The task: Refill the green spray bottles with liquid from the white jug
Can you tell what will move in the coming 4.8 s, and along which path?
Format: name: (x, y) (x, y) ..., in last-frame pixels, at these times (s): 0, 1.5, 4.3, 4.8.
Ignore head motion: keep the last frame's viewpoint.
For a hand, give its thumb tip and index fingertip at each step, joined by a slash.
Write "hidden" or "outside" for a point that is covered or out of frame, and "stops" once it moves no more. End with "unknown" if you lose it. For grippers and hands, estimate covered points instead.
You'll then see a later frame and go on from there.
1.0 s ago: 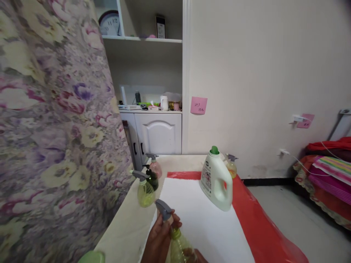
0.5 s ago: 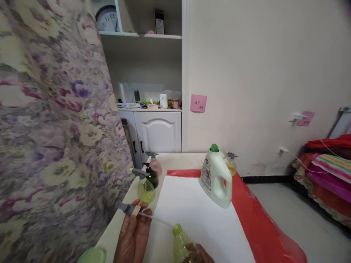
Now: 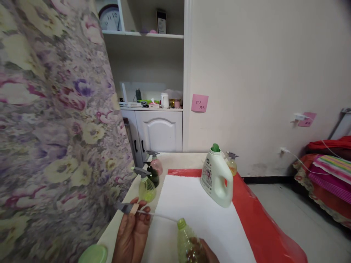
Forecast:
translucent green spray bottle body: (188, 243) (194, 221) stops
grey trigger spray head with tube: (128, 208) (160, 211) (158, 216) (158, 216)
left hand: (134, 213)/(134, 201) (157, 218)/(161, 210) (193, 245)/(183, 209) (198, 243)/(185, 208)
right hand: (198, 234)/(190, 243) (195, 238)/(198, 207) (222, 187)/(224, 185) (222, 186)/(224, 186)

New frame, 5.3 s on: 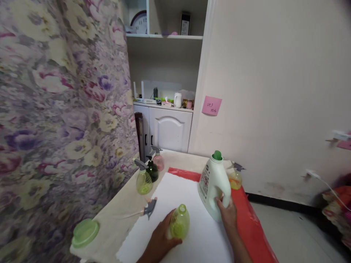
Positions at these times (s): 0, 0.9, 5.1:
white jug with green spout: (214, 187) (214, 187) (210, 223)
left hand: (179, 241)/(175, 210) (177, 242)/(175, 209) (185, 215)/(188, 208)
right hand: (218, 197)/(222, 197) (224, 185)/(223, 200) (222, 233)/(237, 248)

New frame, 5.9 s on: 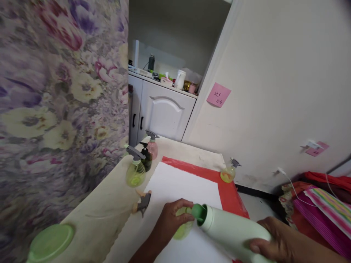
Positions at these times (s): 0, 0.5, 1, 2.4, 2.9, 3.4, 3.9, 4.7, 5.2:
white jug with green spout: (238, 235) (243, 237) (243, 237) (251, 241) (252, 241) (256, 241) (257, 240) stops
right hand: (247, 243)/(260, 252) (249, 243)/(258, 252) (250, 242)/(257, 251) (252, 242)/(262, 250) stops

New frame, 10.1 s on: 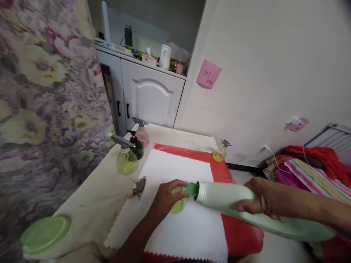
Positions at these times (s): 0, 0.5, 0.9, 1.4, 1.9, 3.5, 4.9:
white jug with green spout: (245, 204) (245, 204) (245, 203) (245, 203) (244, 203) hidden (189, 156)
left hand: (188, 194)/(189, 187) (188, 194)/(188, 187) (188, 194)/(188, 187) (188, 194)/(188, 187) (187, 194)/(188, 187) (182, 196)/(187, 184) (129, 189)/(136, 184)

